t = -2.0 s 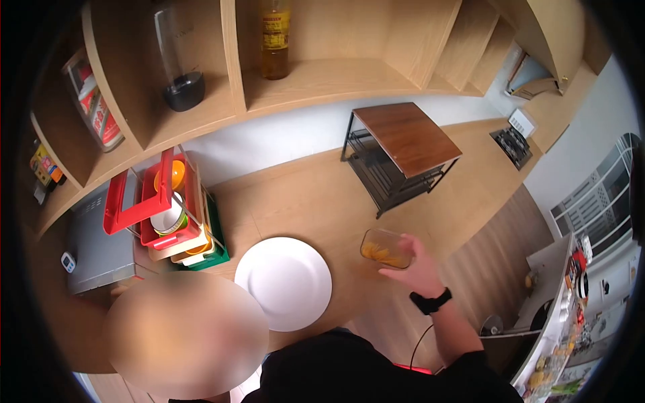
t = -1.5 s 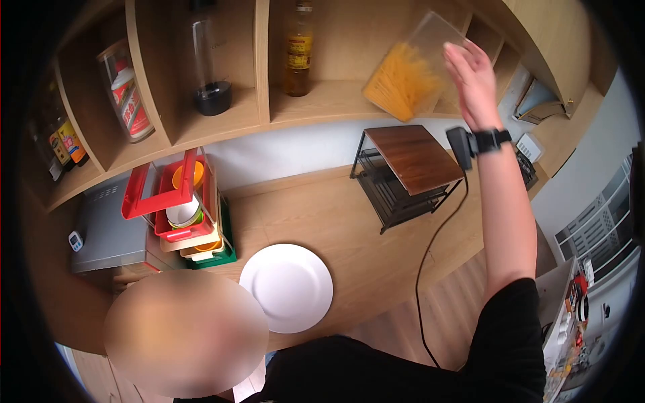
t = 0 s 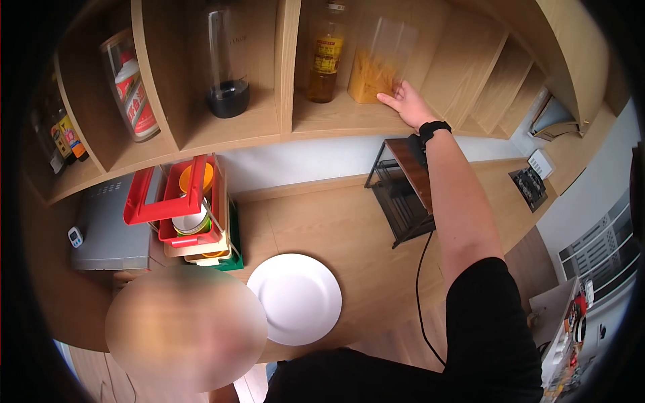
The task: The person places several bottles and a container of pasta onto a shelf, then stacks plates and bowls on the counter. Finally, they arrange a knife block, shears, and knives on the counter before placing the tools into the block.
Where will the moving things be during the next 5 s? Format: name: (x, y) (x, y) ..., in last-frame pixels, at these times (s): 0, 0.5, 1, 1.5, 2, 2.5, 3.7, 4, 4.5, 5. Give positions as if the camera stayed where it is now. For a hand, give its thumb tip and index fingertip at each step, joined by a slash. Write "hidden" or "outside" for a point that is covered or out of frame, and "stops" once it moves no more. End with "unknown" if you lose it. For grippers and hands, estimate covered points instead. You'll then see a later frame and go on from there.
right hand: (377, 94)/(387, 83) (377, 94)/(392, 83) (386, 90)/(395, 85) (330, 111)/(334, 90) (323, 267)/(326, 253) (338, 302)/(342, 308) outside outside outside outside

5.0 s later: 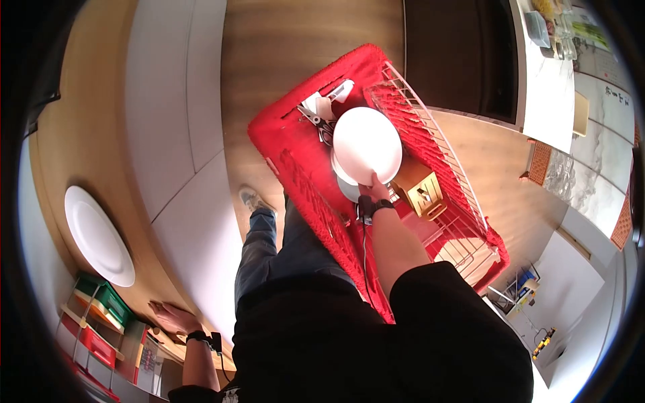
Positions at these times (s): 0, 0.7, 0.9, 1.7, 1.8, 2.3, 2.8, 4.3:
large white rimmed plate: (99, 237) (99, 237) (99, 238) (140, 279) (140, 282) (140, 277) stops
medium flat white plate: (367, 146) (379, 184) (325, 193) (149, 261) (147, 259) (142, 271) (139, 279) (136, 276)
white deep plate with wavy rim: hidden hidden hidden hidden hidden hidden (277, 295) (364, 153)
left hand: (162, 302)/(150, 301) (132, 287)/(131, 282) (119, 276)/(119, 270) (160, 310)/(152, 303) (159, 312)/(151, 304) (157, 309)/(152, 299) (158, 306)/(152, 299) (150, 316)/(153, 302)
right hand: (374, 170)/(366, 173) (404, 232)/(405, 210) (364, 266)/(364, 237) (160, 285)/(156, 272) (159, 282)/(154, 267) (158, 290)/(176, 276) (159, 293)/(170, 280) (369, 166)/(369, 171)

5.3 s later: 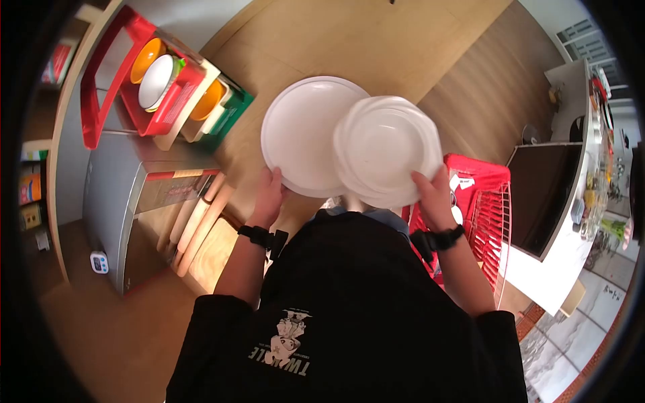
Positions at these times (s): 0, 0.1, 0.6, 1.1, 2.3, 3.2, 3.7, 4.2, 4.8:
large white rimmed plate: (321, 136) (322, 137) (323, 137) (314, 138) (229, 140) (252, 144) (316, 141) (322, 138) (322, 137)
medium flat white plate: (321, 136) (321, 136) (323, 135) (313, 137) (225, 138) (248, 141) (315, 140) (320, 136) (319, 135)
white deep plate with wavy rim: (387, 150) (356, 142) (316, 133) (312, 134) (226, 135) (247, 135) (311, 135) stops
small white plate: (457, 215) (457, 215) (457, 215) (457, 215) (437, 227) (442, 239) (487, 231) (351, 130) (326, 131)
left hand: (275, 168)/(280, 166) (276, 167)/(282, 167) (279, 169)/(283, 163) (278, 182)/(275, 173) (242, 171)/(236, 169) (257, 173)/(249, 166) (273, 167)/(281, 168) (276, 166)/(279, 167) (279, 166)/(279, 172)
right hand: (413, 173)/(421, 160) (385, 159)/(394, 146) (345, 147)/(354, 136) (397, 169)/(403, 164) (437, 235)/(430, 240) (450, 248)/(454, 250) (494, 250)/(496, 248) (385, 137)/(385, 131) (352, 131)/(360, 133)

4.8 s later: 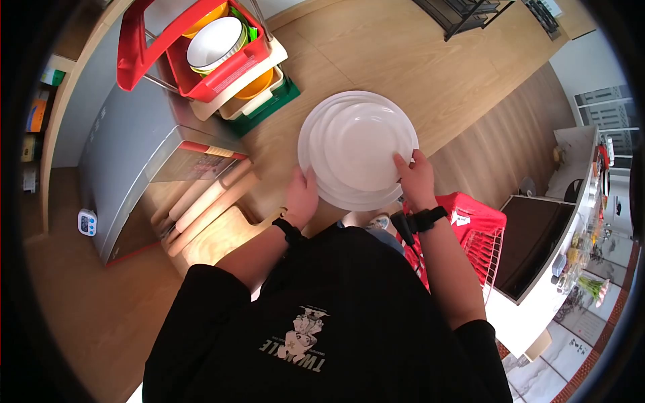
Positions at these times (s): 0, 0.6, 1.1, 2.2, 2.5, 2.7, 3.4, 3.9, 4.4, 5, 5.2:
large white rimmed plate: (358, 151) (358, 151) (358, 151) (355, 133) stops
medium flat white plate: (357, 148) (358, 148) (358, 148) (355, 132) (356, 128) stops
white deep plate with wavy rim: (353, 146) (356, 146) (356, 146) (353, 129) (355, 126) (349, 124) stops
small white plate: (368, 147) (365, 148) (359, 147) (353, 128) (356, 124) (349, 121) stops
gray textured plate: (432, 269) (432, 269) (432, 269) (432, 269) (432, 269) (432, 269) (432, 269) (432, 267) (455, 275) (473, 156) (410, 123)
left hand: (312, 169)/(308, 174) (312, 169)/(309, 176) (312, 169)/(308, 176) (311, 165)/(313, 171) (318, 151)/(294, 127) (308, 142)/(294, 124) (311, 169)/(300, 152) (305, 171)/(297, 154) (311, 175)/(300, 157) stops
right hand: (395, 154)/(399, 158) (393, 156)/(409, 166) (384, 158)/(401, 173) (407, 157)/(397, 164) (407, 159)/(400, 161) (429, 199)/(428, 192) (420, 291)/(417, 290) (424, 278)/(417, 282) (442, 293)/(443, 294) (492, 182)/(486, 177) (444, 141)/(439, 144)

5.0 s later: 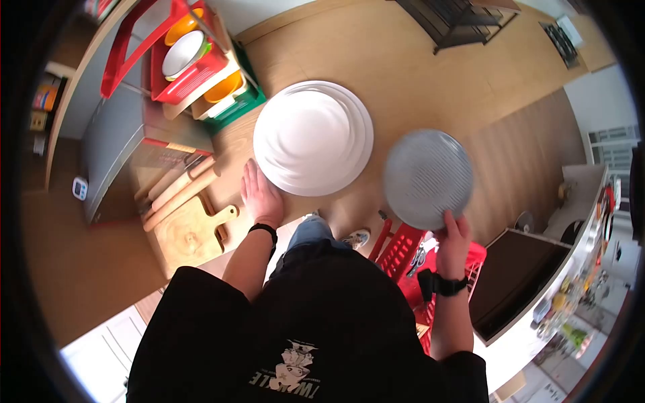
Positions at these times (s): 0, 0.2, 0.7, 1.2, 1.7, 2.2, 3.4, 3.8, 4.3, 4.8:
gray textured plate: (427, 179) (350, 137) (309, 131) stops
left hand: (268, 181)/(257, 163) (268, 181)/(256, 165) (268, 182)/(255, 164) (268, 181)/(256, 164) (269, 181)/(257, 163) (268, 185)/(257, 166) (268, 175)/(258, 159) (252, 171)/(244, 154) (247, 171)/(241, 159) (260, 182)/(253, 163)
right hand: (450, 212)/(445, 206) (390, 159)/(385, 162) (343, 143)/(340, 148) (340, 144)/(352, 155) (333, 145)/(349, 157) (338, 151)/(348, 166) (387, 325)/(387, 323) (379, 319)/(387, 317) (379, 310)/(384, 312) (380, 307)/(384, 308)

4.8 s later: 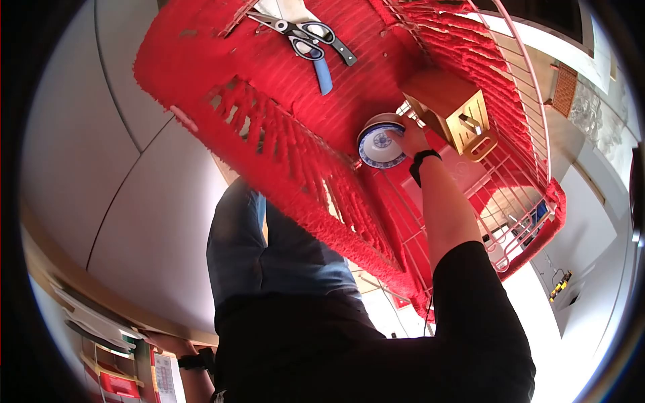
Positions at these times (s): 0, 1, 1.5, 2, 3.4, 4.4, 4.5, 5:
stack of blue-and-white patterned bowls: (382, 142) (360, 110) (422, 145) hidden (93, 350) (92, 355) stops
small white bowl: hidden (352, 86) (356, 101) stops
left hand: (157, 316)/(144, 320) (155, 321)/(147, 321) (161, 341)/(146, 338) (149, 332)/(140, 334) (149, 339)/(140, 340) (149, 334)/(139, 338) (148, 334)/(137, 338) (148, 328)/(136, 324)
right hand: (387, 133)/(395, 122) (370, 103)/(374, 101) (430, 143)/(424, 127) unknown

